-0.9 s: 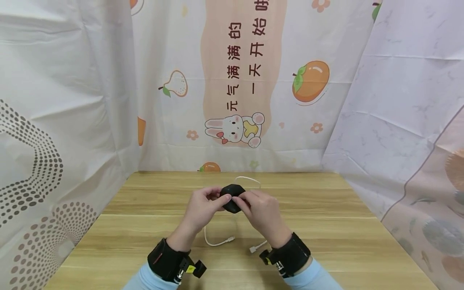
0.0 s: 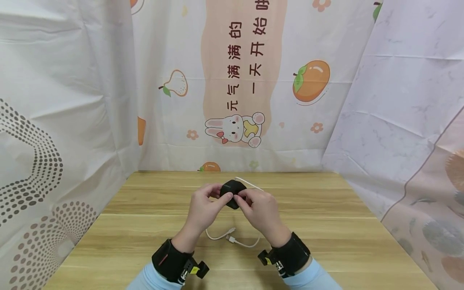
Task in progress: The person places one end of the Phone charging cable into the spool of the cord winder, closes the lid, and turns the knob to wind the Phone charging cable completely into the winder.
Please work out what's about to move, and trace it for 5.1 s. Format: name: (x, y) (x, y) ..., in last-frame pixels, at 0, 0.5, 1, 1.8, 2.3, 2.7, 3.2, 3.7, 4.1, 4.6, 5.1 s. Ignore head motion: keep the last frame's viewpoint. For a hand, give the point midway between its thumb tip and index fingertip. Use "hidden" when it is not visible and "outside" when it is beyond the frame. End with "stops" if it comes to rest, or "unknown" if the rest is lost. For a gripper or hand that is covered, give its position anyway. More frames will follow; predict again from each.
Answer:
black hexagonal cord winder: (233, 193) (229, 190) (228, 187) (233, 192) (236, 194) (235, 192) (234, 191) (233, 188) (231, 188) (229, 187) (227, 186)
white phone charging cable: (239, 179) (234, 181) (228, 195) (227, 206) (232, 207) (232, 206) (234, 204) (234, 203) (231, 203) (227, 203) (224, 203)
left hand: (232, 193) (227, 189) (223, 187) (230, 191) (235, 194) (234, 193) (233, 192) (231, 190) (230, 190) (226, 188) (224, 187)
right hand: (241, 199) (244, 198) (263, 188) (245, 200) (244, 200) (243, 198) (242, 197) (241, 193) (239, 194) (246, 189) (252, 187)

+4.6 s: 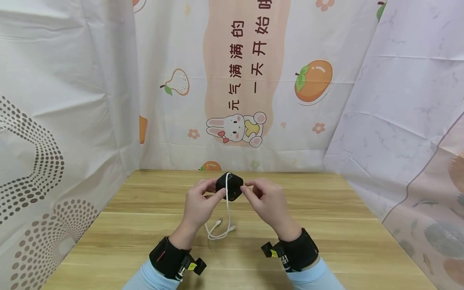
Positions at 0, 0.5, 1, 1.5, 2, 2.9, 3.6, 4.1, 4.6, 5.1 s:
white phone charging cable: (228, 203) (224, 203) (223, 204) (228, 206) (229, 207) (219, 206) (219, 204) (213, 203) stops
right hand: (247, 189) (253, 187) (249, 190) (242, 196) (242, 197) (241, 195) (241, 196) (241, 193) (249, 190) (247, 193)

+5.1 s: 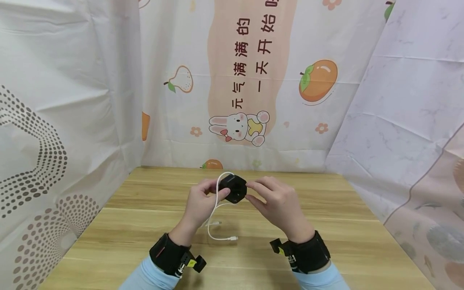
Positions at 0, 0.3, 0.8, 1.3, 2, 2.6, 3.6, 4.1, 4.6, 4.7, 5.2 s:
white phone charging cable: (217, 203) (217, 204) (221, 204) (222, 205) (227, 204) (228, 203) (220, 201) (218, 203) (219, 203) (220, 203) (224, 206)
right hand: (251, 193) (247, 196) (244, 196) (245, 197) (246, 197) (244, 197) (261, 186) (260, 189) (250, 195) (248, 197) (246, 200)

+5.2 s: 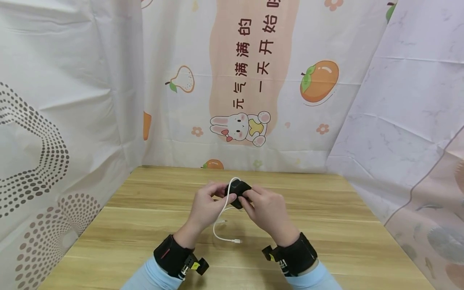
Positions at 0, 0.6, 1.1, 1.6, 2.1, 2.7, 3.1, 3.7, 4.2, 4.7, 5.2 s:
white phone charging cable: (225, 205) (228, 205) (229, 203) (225, 203) (218, 200) (216, 200) (218, 203) (221, 205) stops
left hand: (238, 193) (238, 193) (237, 194) (234, 191) (229, 188) (228, 188) (231, 192) (234, 194) stops
right hand: (247, 200) (248, 200) (246, 198) (247, 198) (259, 188) (271, 181) (266, 186) (248, 199) (244, 203) stops

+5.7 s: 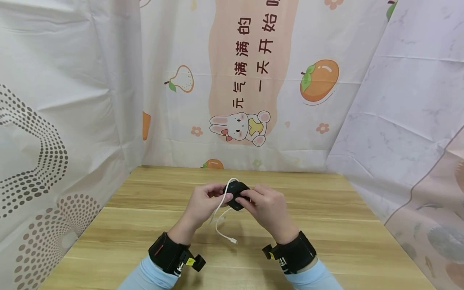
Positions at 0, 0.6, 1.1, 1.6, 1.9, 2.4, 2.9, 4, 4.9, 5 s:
white phone charging cable: (220, 205) (222, 204) (226, 202) (224, 202) (219, 200) (213, 199) (213, 200) (219, 202) (223, 202) (223, 201)
right hand: (244, 199) (244, 199) (247, 199) (244, 196) (243, 196) (255, 189) (255, 192) (245, 199) stops

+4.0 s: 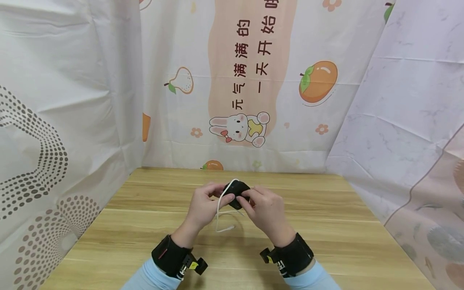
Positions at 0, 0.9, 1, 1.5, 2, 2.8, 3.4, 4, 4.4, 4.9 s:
right hand: (245, 199) (246, 201) (247, 201) (245, 200) (251, 194) (258, 192) (251, 195) (244, 200) stops

